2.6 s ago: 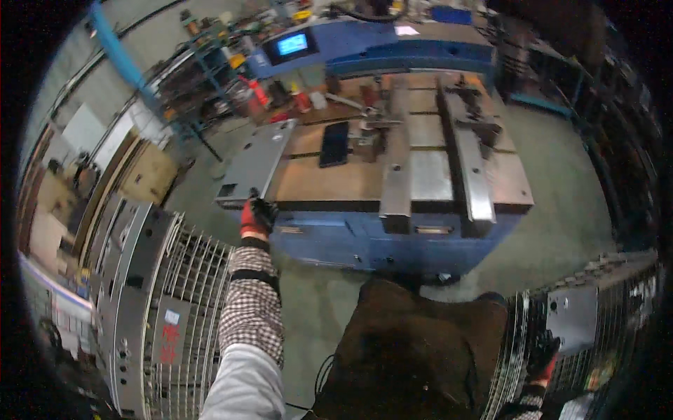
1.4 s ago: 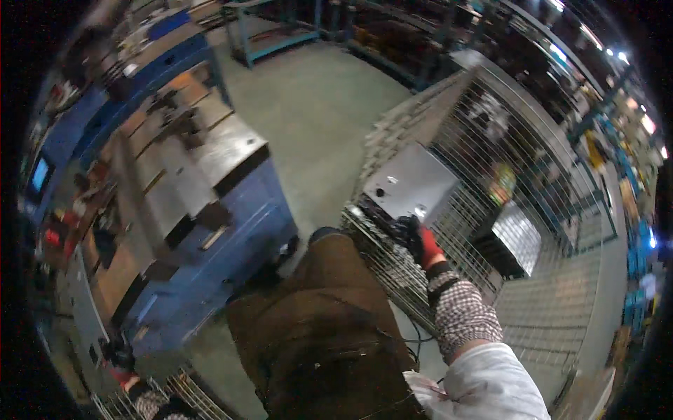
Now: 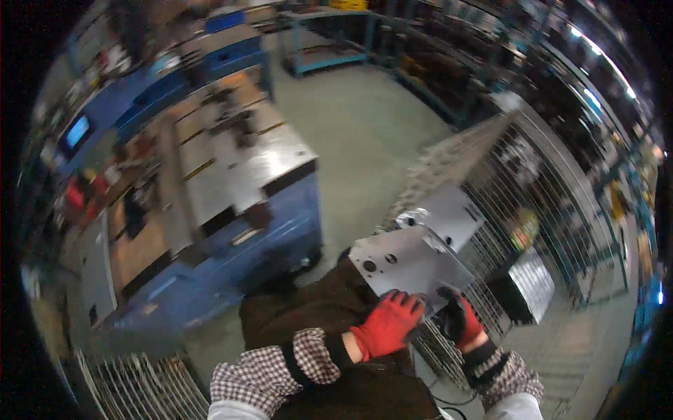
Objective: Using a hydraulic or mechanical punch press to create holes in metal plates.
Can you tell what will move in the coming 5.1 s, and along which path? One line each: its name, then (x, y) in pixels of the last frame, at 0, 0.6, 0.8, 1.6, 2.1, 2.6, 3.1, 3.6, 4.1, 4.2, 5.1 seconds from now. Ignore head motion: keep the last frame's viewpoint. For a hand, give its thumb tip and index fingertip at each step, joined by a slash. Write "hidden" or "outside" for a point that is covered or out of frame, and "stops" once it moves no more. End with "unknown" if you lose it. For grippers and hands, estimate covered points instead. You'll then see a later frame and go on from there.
gray flanged metal plate with holes: (408, 268) (231, 320) (214, 321) (213, 247) (212, 239) (206, 238) (205, 241) (205, 243) (205, 245) stops
black and yellow swing-arm machine head with spindle: (131, 21) (131, 21) (131, 21) (131, 21) (131, 21) (131, 21) outside (214, 44) (195, 77) (192, 80) (176, 89)
left hand: (405, 342)/(416, 303) (187, 350)/(187, 332) (172, 354)/(172, 345) (145, 290)/(156, 277) (190, 253)/(157, 215) (219, 245)/(200, 199) (221, 242)/(202, 199) (222, 243)/(201, 199) (222, 240)/(202, 197) (221, 242)/(201, 198) (221, 236)/(200, 199)
right hand: (442, 303)/(434, 294) (288, 268)/(264, 230) (242, 248)/(213, 218) (275, 211)/(278, 180) (275, 214)/(272, 183) unknown

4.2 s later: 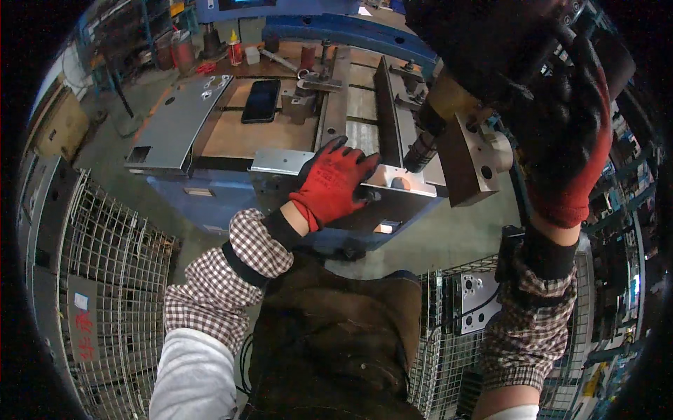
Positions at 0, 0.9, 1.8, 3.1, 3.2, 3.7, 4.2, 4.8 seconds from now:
black and yellow swing-arm machine head with spindle: (468, 76) (455, 70) (447, 75) (452, 73) (449, 74) (444, 72) stops
left hand: (362, 200)/(377, 154) (370, 197)/(377, 155) (364, 199)/(379, 155) (369, 199)/(382, 157) (370, 199)/(382, 158) (363, 199)/(379, 157) (366, 200)/(380, 158) (377, 206)/(382, 161)
right hand: (552, 101)/(562, 61) (531, 76)/(543, 37) (524, 80)/(541, 41) (521, 68)/(542, 29) (525, 66)/(546, 27) (537, 138)/(538, 111) (419, 187)/(424, 171) (423, 188)/(426, 172)

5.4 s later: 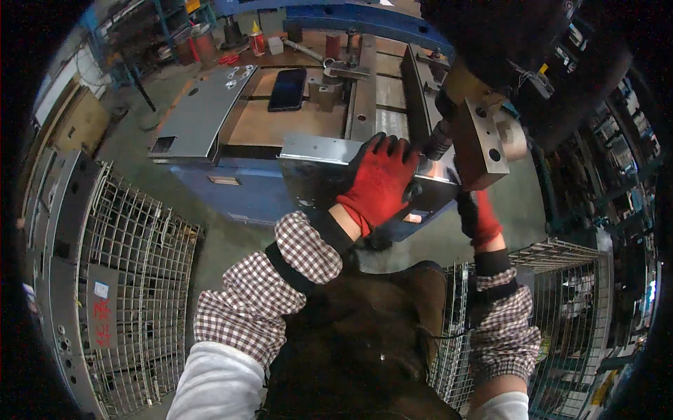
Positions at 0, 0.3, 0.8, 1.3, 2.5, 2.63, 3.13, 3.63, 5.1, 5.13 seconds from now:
black and yellow swing-arm machine head with spindle: (476, 61) (476, 61) (483, 57) (484, 56) (494, 26) (495, 19) (409, 18) (347, 30) (337, 51) (337, 52)
right hand: (465, 182)/(466, 163) (570, 139)/(559, 110) (552, 83)/(568, 45) (541, 77)/(558, 47) unknown

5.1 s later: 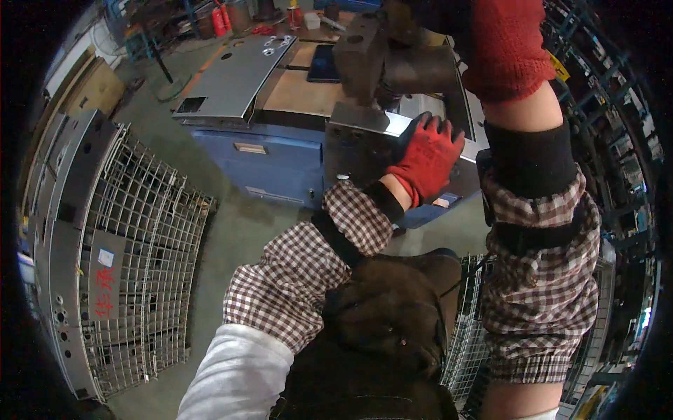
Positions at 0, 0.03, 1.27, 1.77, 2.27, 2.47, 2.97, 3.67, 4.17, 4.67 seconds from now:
black and yellow swing-arm machine head with spindle: (405, 26) (405, 27) (415, 33) (414, 30) (412, 27) (412, 20) (418, 17) (424, 17) (407, 24) (407, 24)
left hand: (436, 173)/(451, 134) (436, 174)/(451, 134) (450, 180)/(459, 138) (445, 172)/(447, 132) (453, 174)/(451, 143) (454, 173)/(453, 142) (453, 174)/(454, 140) (450, 178)/(463, 133) (452, 168)/(454, 130) (440, 163)/(438, 133)

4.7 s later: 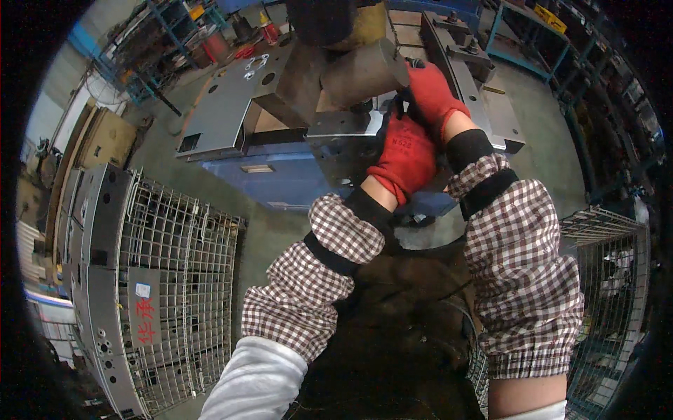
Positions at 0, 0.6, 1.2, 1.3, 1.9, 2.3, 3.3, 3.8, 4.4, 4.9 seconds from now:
gray flanged metal plate with holes: (391, 152) (392, 153) (388, 154) (394, 152) (391, 152) (392, 150) (388, 147) (401, 153) (438, 207) (417, 182)
black and yellow swing-arm machine head with spindle: (342, 23) (342, 23) (342, 23) (342, 23) (345, 9) (352, 9) outside outside stops
left hand: (434, 149)/(427, 119) (437, 158)/(427, 125) (436, 158)/(432, 116) (436, 162)/(437, 117) (443, 155)/(441, 112) (441, 163)/(442, 115) (433, 160)/(433, 115) (432, 163)/(440, 111) (447, 219)/(462, 161) (326, 221)/(339, 199)
right hand: (386, 62)/(393, 66) (385, 66)/(398, 73) (426, 18)/outside outside outside outside unknown

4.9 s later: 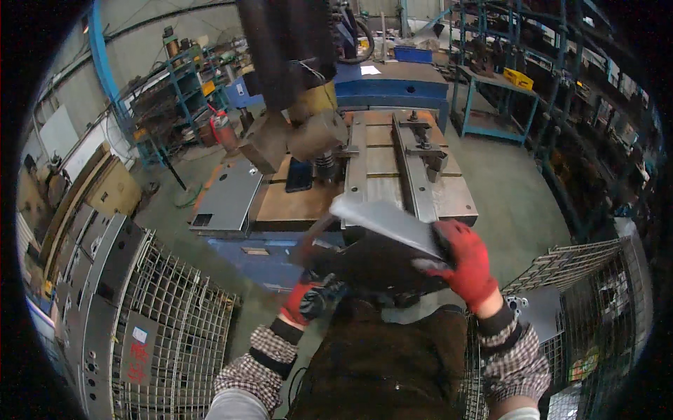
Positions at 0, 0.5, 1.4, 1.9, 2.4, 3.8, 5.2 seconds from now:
gray flanged metal plate with holes: (373, 250) (365, 237) (351, 238) (356, 234) (350, 234) stops
black and yellow swing-arm machine head with spindle: (303, 82) (303, 82) (303, 82) (306, 93) (301, 126) (294, 151) (296, 146)
left hand: (312, 283)/(322, 268) (342, 266)/(354, 258) (378, 240)/(373, 200) (385, 238)/(379, 200) (378, 238)/(373, 200) (386, 234)/(378, 206) (382, 240)/(380, 201)
right hand: (419, 271)/(432, 226) (376, 240)/(375, 211) outside (233, 42)/(231, 27) (237, 89)/(222, 62) (224, 111)/(227, 81) (233, 123)/(222, 85)

